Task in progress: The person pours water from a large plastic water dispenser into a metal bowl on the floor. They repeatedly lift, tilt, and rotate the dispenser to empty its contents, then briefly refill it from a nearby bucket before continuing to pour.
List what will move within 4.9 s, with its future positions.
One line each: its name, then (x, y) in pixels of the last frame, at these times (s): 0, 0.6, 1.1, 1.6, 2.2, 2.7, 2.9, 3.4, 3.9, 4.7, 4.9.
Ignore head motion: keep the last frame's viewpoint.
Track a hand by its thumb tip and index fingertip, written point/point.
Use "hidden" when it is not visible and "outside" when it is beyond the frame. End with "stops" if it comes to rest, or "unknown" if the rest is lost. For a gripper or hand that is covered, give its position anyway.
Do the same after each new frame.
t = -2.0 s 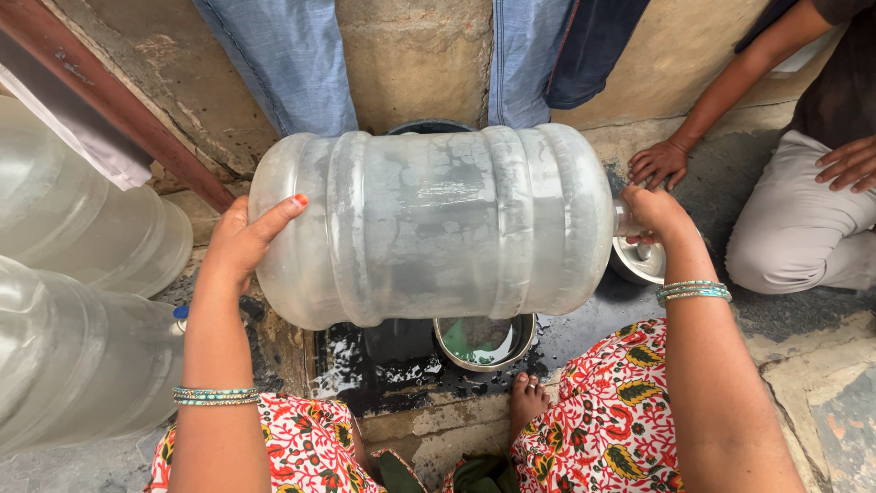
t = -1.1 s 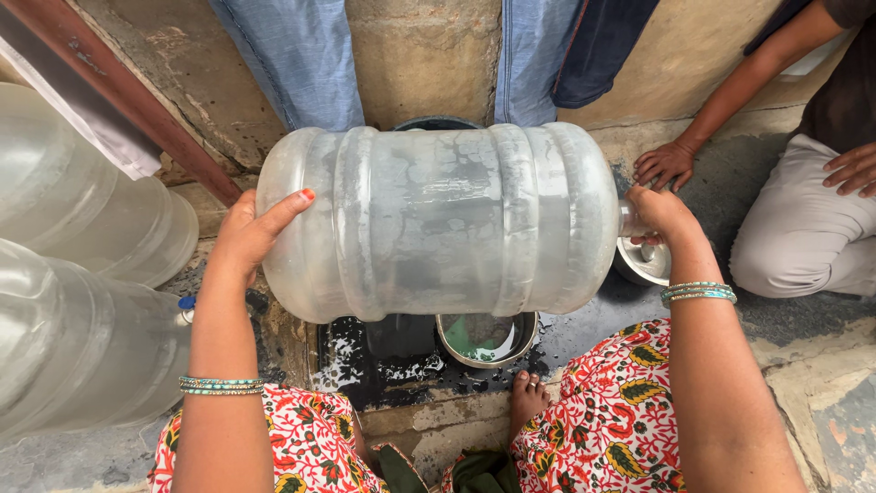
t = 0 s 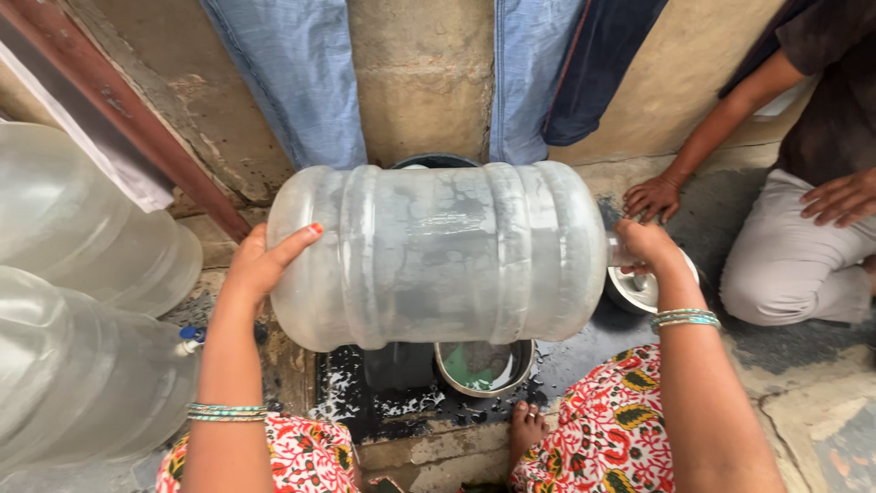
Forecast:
left hand: (312, 233)/(297, 227) (312, 234)/(300, 230) (313, 233)/(301, 229) (317, 230)/(306, 227) (315, 231)/(299, 226) (335, 223)/(317, 220) (335, 226)/(310, 218) (319, 229)/(315, 236) (305, 234)/(296, 238) stops
right hand: (616, 225)/(617, 246) (617, 223)/(617, 244) (617, 224)/(618, 241) (620, 222)/(621, 239) (617, 221)/(618, 239) (623, 217)/(621, 227) (625, 212)/(621, 229) (617, 224)/(611, 229) (606, 230)/(605, 246) (610, 228)/(611, 244) (612, 228)/(612, 247)

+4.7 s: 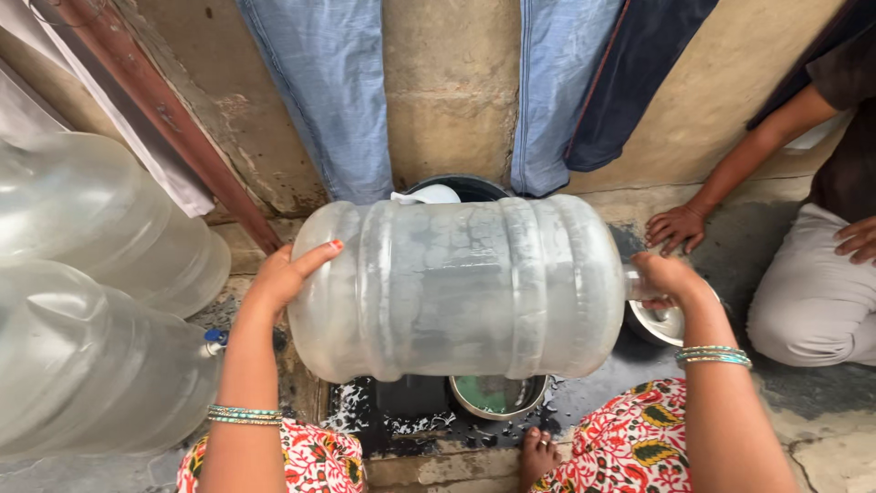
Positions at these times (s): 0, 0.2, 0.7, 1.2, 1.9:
large clear plastic water jug: (457, 288) (462, 286) (459, 286) (453, 238) (445, 244)
left hand: (335, 250)/(325, 253) (334, 248)/(321, 252) (337, 243)/(325, 251) (317, 240)/(305, 207) (295, 251)/(286, 219)
right hand: (633, 257)/(633, 273) (634, 257)/(634, 275) (634, 253)/(635, 269) (661, 216)/(648, 230) (663, 218)/(643, 228)

